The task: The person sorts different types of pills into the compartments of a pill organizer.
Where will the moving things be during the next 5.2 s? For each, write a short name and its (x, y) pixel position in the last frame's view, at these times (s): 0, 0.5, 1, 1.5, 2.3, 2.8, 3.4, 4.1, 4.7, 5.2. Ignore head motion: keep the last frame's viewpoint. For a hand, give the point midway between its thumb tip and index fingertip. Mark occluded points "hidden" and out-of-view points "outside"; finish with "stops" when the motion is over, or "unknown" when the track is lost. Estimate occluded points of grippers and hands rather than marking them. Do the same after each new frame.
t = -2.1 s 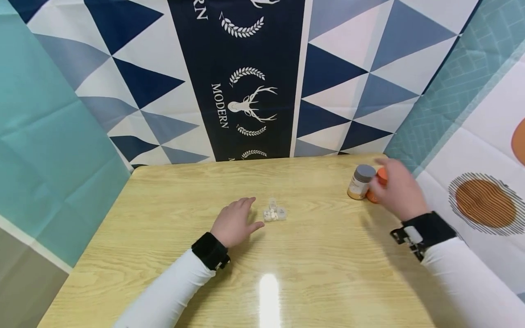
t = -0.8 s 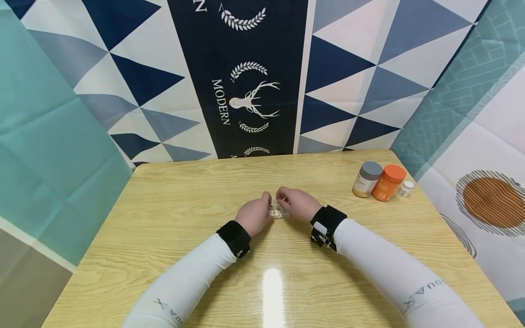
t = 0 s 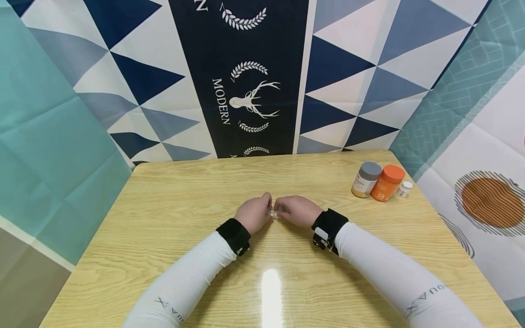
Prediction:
right hand: (285, 214) (285, 214) (285, 214) (289, 209) (291, 214) (290, 205) (290, 201) (301, 200) (413, 204) (411, 183)

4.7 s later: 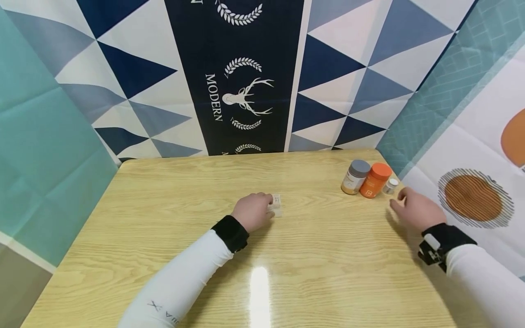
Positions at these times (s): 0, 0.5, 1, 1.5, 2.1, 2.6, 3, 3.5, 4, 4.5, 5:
small white pill bottle: (390, 187) (391, 181) (394, 200) (311, 207) (279, 204) (277, 206) stops
small white bottle cap: (394, 181) (393, 179) (398, 196) (315, 203) (280, 200) (279, 201) (279, 201) (279, 201) (280, 201) (299, 198) hidden
left hand: (281, 209) (274, 211) (270, 210) (285, 204) (287, 207) (286, 211) (288, 208) (287, 210) (286, 212) (286, 207) (286, 207)
right hand: (401, 201) (398, 180) (404, 198) (322, 203) (284, 202) (284, 206) (282, 203) (282, 203) (283, 203) (304, 199) (307, 210)

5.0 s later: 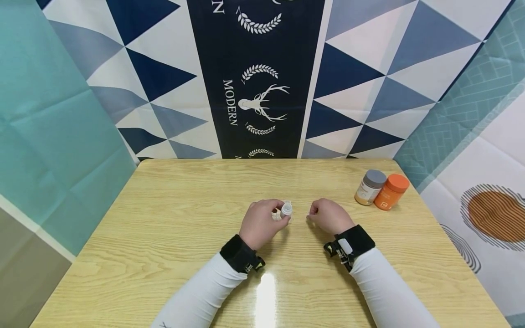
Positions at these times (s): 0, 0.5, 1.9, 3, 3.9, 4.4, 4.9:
small white pill bottle: (286, 210) (286, 211) (295, 209) (292, 213) (290, 213) (292, 212) (300, 207)
left hand: (297, 213) (297, 213) (286, 217) (285, 216) (287, 216) stops
right hand: (319, 218) (317, 219) (300, 209) (298, 214) (297, 213) (298, 212) (304, 205)

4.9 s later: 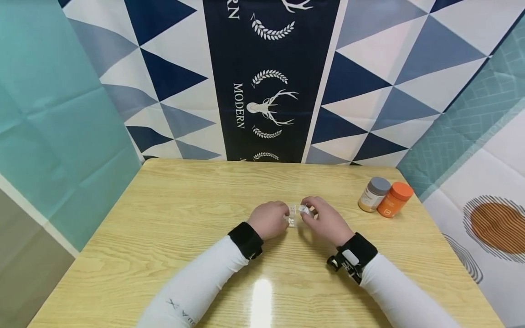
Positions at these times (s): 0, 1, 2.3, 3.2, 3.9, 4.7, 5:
small white pill bottle: (305, 210) (296, 213) (292, 213) (294, 215) (295, 218) stops
small white bottle cap: hidden hidden (315, 220) (307, 208) (299, 213) stops
left hand: (295, 219) (306, 217) (304, 216) (305, 219) (306, 221) stops
right hand: (309, 209) (306, 212) (322, 221) (314, 208) (303, 216) (303, 215) (305, 219)

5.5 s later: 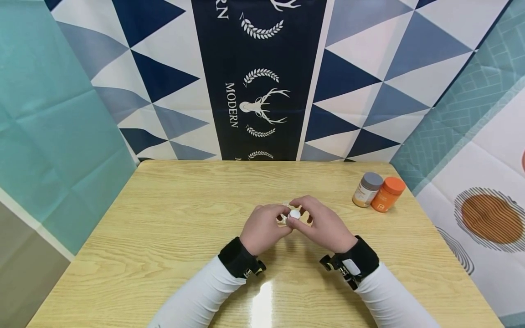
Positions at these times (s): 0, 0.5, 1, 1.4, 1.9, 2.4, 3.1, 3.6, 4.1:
small white pill bottle: (293, 218) (294, 219) (292, 217) (291, 217) (292, 218) (359, 224) (400, 205) stops
small white bottle cap: (295, 214) (296, 215) (294, 213) (293, 213) (294, 214) (361, 219) (403, 201) stops
left hand: (302, 221) (302, 221) (302, 220) (302, 220) (302, 219) (291, 216) (287, 216) stops
right hand: (297, 214) (300, 218) (299, 217) (298, 217) (299, 217) (367, 223) (409, 204) (416, 205) (354, 226)

